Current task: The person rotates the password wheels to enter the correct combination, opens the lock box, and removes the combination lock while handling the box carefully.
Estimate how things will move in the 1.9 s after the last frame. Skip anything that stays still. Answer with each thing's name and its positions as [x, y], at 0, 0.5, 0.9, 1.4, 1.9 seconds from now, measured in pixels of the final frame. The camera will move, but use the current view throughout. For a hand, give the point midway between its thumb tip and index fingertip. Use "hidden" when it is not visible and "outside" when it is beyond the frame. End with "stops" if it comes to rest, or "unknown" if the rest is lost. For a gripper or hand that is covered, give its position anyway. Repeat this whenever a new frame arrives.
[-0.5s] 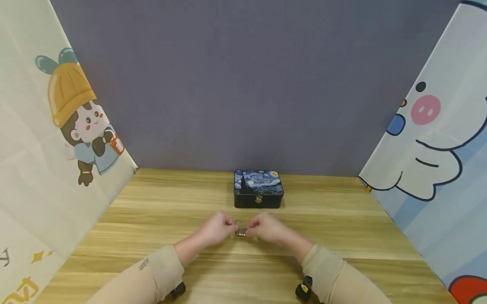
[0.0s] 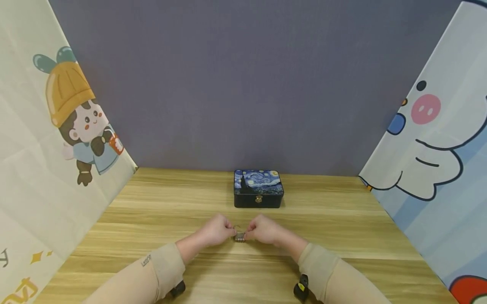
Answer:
left hand: [232, 237] [232, 236] [231, 236] [230, 232] [228, 204]
right hand: [248, 242] [249, 241] [250, 238] [250, 236] [259, 208]

